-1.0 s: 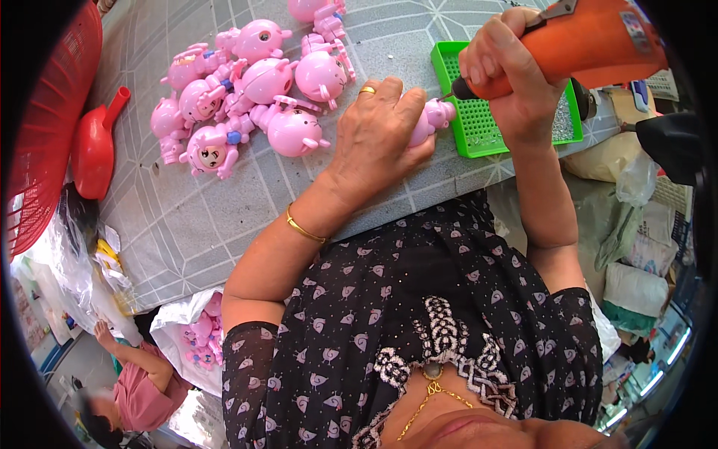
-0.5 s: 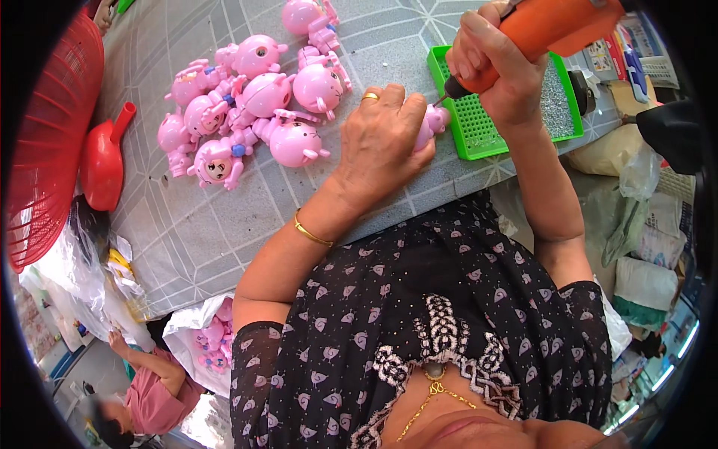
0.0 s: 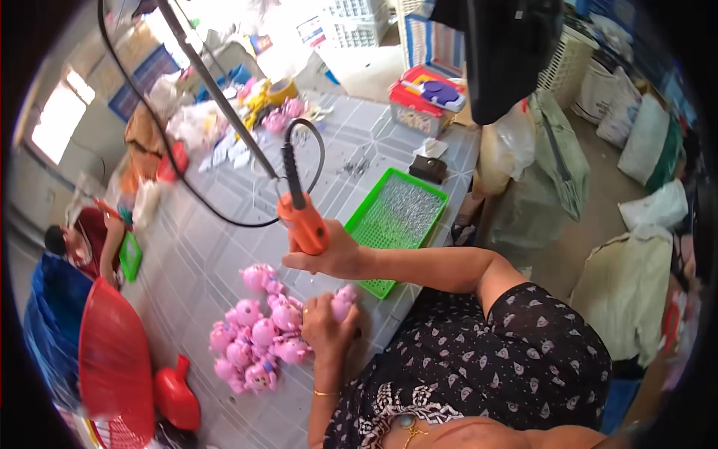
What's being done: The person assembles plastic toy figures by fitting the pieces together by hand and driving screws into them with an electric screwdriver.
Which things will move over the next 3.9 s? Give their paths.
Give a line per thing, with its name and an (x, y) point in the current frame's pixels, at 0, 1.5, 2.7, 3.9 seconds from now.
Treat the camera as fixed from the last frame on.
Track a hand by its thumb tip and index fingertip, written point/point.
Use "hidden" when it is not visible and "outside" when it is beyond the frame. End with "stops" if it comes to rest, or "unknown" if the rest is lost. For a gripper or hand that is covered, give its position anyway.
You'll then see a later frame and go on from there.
orange electric screwdriver: (305, 227) (667, 304) stops
pink plastic toy figure: (342, 304) (340, 287) (332, 287) (332, 287)
left hand: (351, 307)/(333, 301) (368, 277)/(350, 267) (348, 274)/(337, 263) (369, 270)/(362, 263)
right hand: (283, 262)/(291, 249) (445, 264)/(446, 243) (446, 260)/(446, 238) (489, 225)/(482, 205)

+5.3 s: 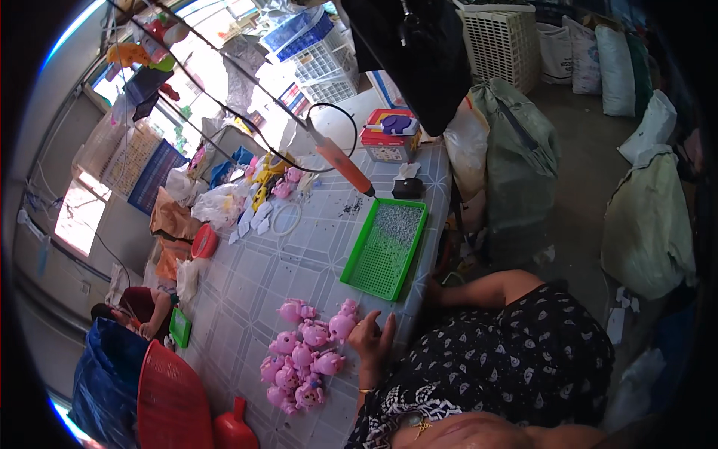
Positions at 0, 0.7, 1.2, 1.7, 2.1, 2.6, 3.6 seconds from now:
left hand: (391, 317)/(380, 314) (372, 324)/(361, 324) outside (322, 376)/(327, 394) (388, 348)/(381, 353) (414, 342)/(402, 344) (415, 342)/(405, 342)

